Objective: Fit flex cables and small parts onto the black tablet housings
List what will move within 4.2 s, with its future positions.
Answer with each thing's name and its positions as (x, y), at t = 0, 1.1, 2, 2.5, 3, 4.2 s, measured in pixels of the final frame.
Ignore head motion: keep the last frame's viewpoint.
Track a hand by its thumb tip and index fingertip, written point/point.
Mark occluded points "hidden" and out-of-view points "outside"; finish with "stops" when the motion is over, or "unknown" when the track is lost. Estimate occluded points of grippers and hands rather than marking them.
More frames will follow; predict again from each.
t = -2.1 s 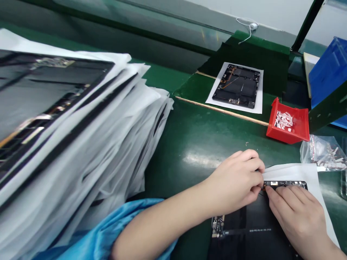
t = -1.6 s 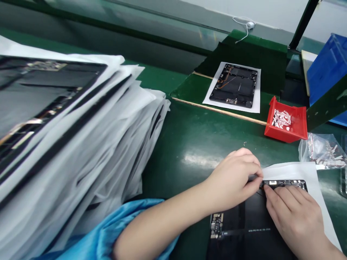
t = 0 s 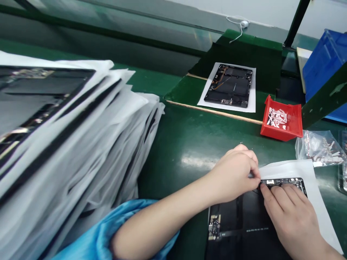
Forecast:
right hand: (273, 200)/(262, 187) (274, 203)/(263, 187) (273, 202)/(262, 187) (274, 201)/(262, 187) (274, 203)/(262, 188) (273, 193)/(267, 190)

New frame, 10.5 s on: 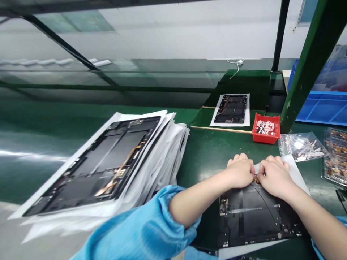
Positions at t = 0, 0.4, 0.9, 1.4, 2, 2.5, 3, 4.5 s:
left hand: (252, 176)/(254, 176) (252, 176)/(254, 177) (248, 171)/(249, 175) (248, 179)/(249, 183) (248, 176)/(249, 180) (248, 177)/(250, 181) (248, 178)/(250, 181) (247, 178)/(251, 177)
right hand: (262, 173)/(261, 177) (262, 173)/(262, 177) (260, 174)/(261, 176) (261, 171)/(260, 174) (261, 171)/(260, 174) (261, 171)/(260, 174) (261, 172)/(261, 173) (256, 174)/(255, 179)

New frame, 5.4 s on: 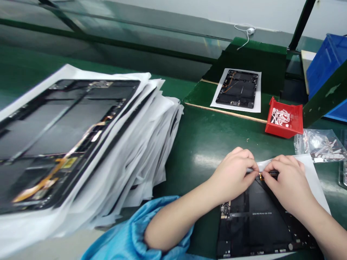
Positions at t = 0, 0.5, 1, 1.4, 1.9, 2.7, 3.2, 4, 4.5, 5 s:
orange flex cable: (261, 176) (260, 176) (260, 176) (260, 176) (260, 177) (260, 177) (262, 178) (282, 189) stops
white protective sheet: (316, 178) (316, 178) (316, 178) (316, 178) (316, 178) (316, 178) (316, 178) (324, 224) (325, 220) (327, 225)
left hand: (255, 172)/(258, 176) (255, 173)/(258, 176) (255, 172)/(258, 176) (256, 173)/(258, 176) (255, 172)/(257, 176) (256, 172)/(257, 177) (257, 172)/(257, 177) (256, 172)/(257, 176) (257, 167)/(258, 173) (264, 185)/(268, 179)
right hand: (266, 171)/(265, 179) (266, 172)/(266, 179) (266, 171)/(266, 179) (266, 171)/(266, 179) (266, 173)/(265, 177) (265, 174)/(265, 176) (269, 173)/(267, 177) (284, 162)/(282, 166) (300, 180)/(297, 181) (305, 198)/(301, 192)

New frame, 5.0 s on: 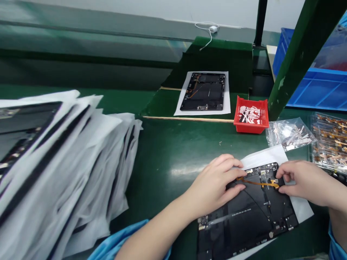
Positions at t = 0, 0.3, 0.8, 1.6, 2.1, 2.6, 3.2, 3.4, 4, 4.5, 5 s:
orange flex cable: (261, 183) (261, 184) (262, 186) (263, 183) (272, 179) (272, 176) (271, 173) (270, 172) (270, 172) (273, 173) (273, 172)
white protective sheet: (301, 207) (303, 208) (305, 209) (311, 210) (312, 203) stops
left hand: (242, 185)/(246, 178) (243, 184)/(247, 180) (245, 183)/(246, 182) (245, 182)/(249, 179) (267, 172)/(263, 171) (263, 169)/(260, 170) (259, 163)/(259, 164) (259, 164)/(262, 166) (261, 166)/(266, 170) (267, 172)/(267, 171) (266, 172)/(267, 171)
right hand: (284, 187)/(279, 182) (281, 185)/(280, 184) (283, 186)/(279, 185) (285, 181)/(280, 182) (285, 178)/(280, 179) (284, 174)/(278, 176) (282, 171)/(277, 172) (280, 170)/(275, 171) (278, 169)/(275, 172) (288, 164)/(281, 163) (283, 167)/(276, 168)

